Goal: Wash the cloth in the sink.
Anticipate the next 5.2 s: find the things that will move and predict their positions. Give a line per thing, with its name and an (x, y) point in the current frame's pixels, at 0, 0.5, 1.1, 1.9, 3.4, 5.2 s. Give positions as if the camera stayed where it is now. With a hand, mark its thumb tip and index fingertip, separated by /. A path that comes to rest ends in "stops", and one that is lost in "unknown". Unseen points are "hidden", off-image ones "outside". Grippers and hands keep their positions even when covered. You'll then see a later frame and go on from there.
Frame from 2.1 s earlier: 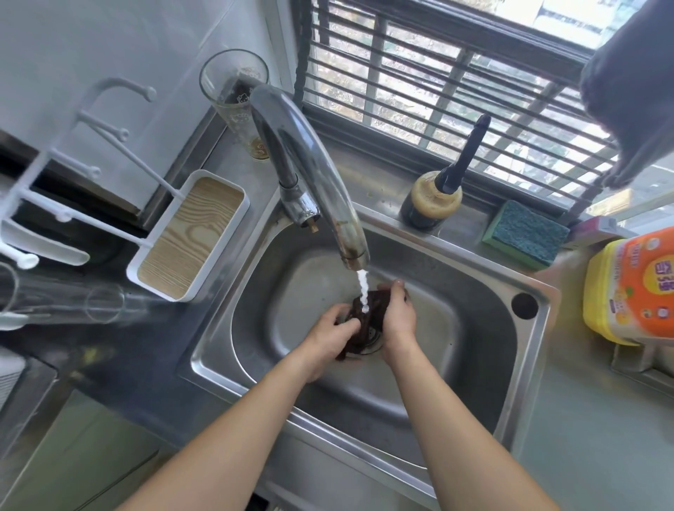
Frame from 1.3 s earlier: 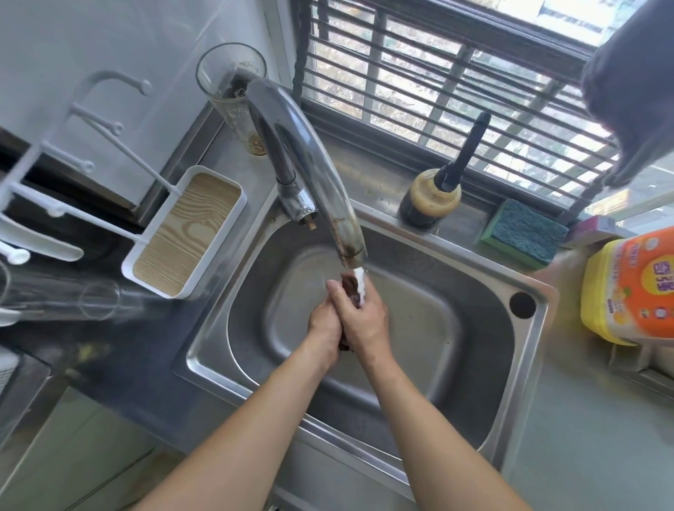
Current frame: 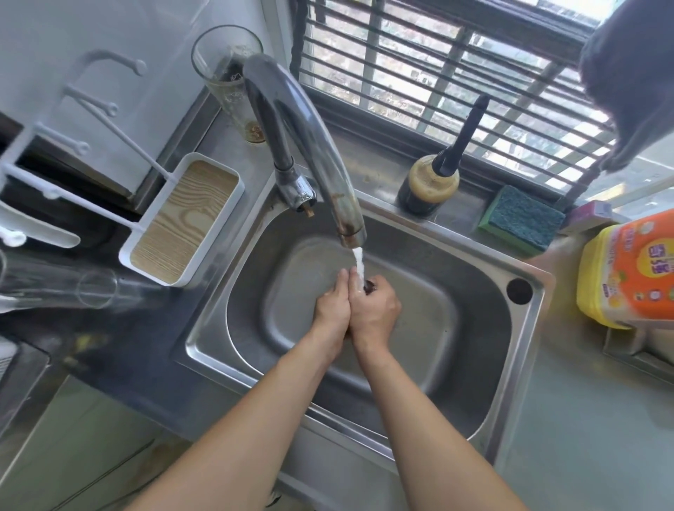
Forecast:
dark brown cloth: (366, 288) (363, 313) (369, 287) (352, 295) (358, 305) (344, 297)
left hand: (346, 273)/(364, 287) (353, 285)/(358, 299) (337, 273)/(368, 293) (346, 304)/(342, 275) (356, 281)/(360, 296) (306, 198)/(326, 210)
right hand: (357, 269)/(360, 295) (388, 272)/(372, 299) (351, 272)/(352, 296) (345, 299)/(351, 289) (368, 271)/(367, 299) (357, 279)/(348, 268)

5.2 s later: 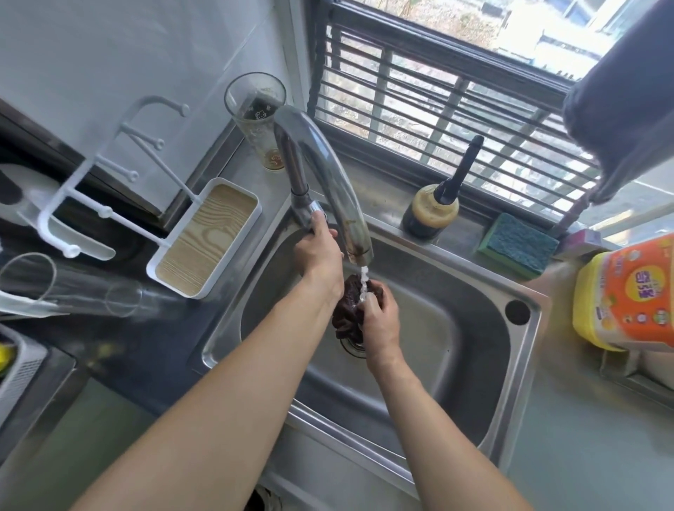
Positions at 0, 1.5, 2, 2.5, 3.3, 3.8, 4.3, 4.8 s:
dark brown cloth: (351, 313) (347, 322) (356, 338) (345, 340) (339, 335) (341, 346) (340, 337) (339, 345)
left hand: (319, 220)/(337, 231) (371, 356)/(364, 321) (343, 321)/(356, 315) (323, 319)/(331, 317) (323, 340)/(326, 324) (321, 333)/(331, 327) (348, 352)/(337, 348) (321, 342)/(337, 331)
right hand: (364, 296)/(355, 285) (351, 330)/(347, 306) (381, 305)/(363, 330) (338, 361)/(344, 359) (325, 345)/(343, 337) (334, 370)/(339, 368) (352, 339)/(354, 329) (325, 351)/(337, 347)

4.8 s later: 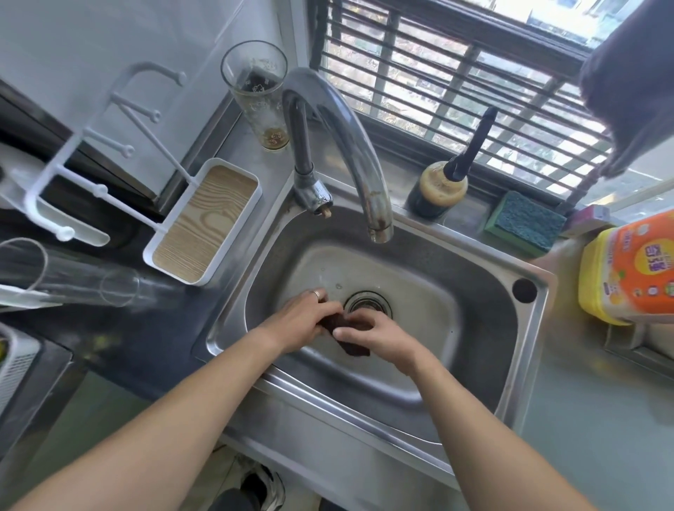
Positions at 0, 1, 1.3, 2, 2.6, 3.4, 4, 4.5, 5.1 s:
dark brown cloth: (345, 329) (353, 324) (363, 322) (363, 334) (356, 326) (364, 309) (371, 325) (370, 324) (376, 330)
left hand: (327, 327)/(343, 315) (363, 329)/(343, 340) (372, 319)/(359, 337) (345, 325)/(367, 318) (363, 336)/(344, 329) (362, 321)/(351, 300) (357, 337)/(343, 324) (370, 325)/(376, 320) (370, 303)/(389, 324)
right hand: (332, 335)/(343, 331) (356, 327)/(364, 320) (368, 324)/(374, 313) (345, 353)/(344, 312) (352, 332)/(368, 329) (369, 327)/(378, 309) (372, 339)/(384, 317) (384, 343)/(390, 343) (399, 317)/(404, 314)

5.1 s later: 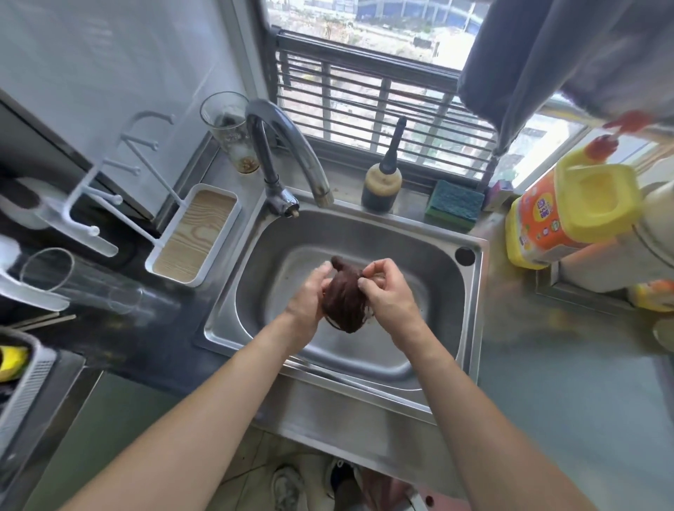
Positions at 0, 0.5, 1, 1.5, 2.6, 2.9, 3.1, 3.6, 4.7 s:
dark brown cloth: (344, 296) (346, 294) (343, 286) (342, 291) (335, 296) (340, 292) (341, 301) (354, 324) (524, 307)
left hand: (337, 274)/(356, 293) (319, 274)/(300, 273) (296, 271)/(290, 279) (301, 260)/(285, 241) (333, 290)/(339, 287) (318, 277)/(331, 275) (313, 253)/(309, 265) (335, 326)/(337, 311) (490, 326)/(510, 296)
right hand: (361, 282)/(363, 277) (393, 264)/(391, 255) (405, 266)/(397, 261) (388, 264)/(386, 264) (379, 308)/(370, 288) (365, 296)/(368, 294) (364, 273)/(373, 284) (353, 336)/(350, 312) (540, 312)/(558, 311)

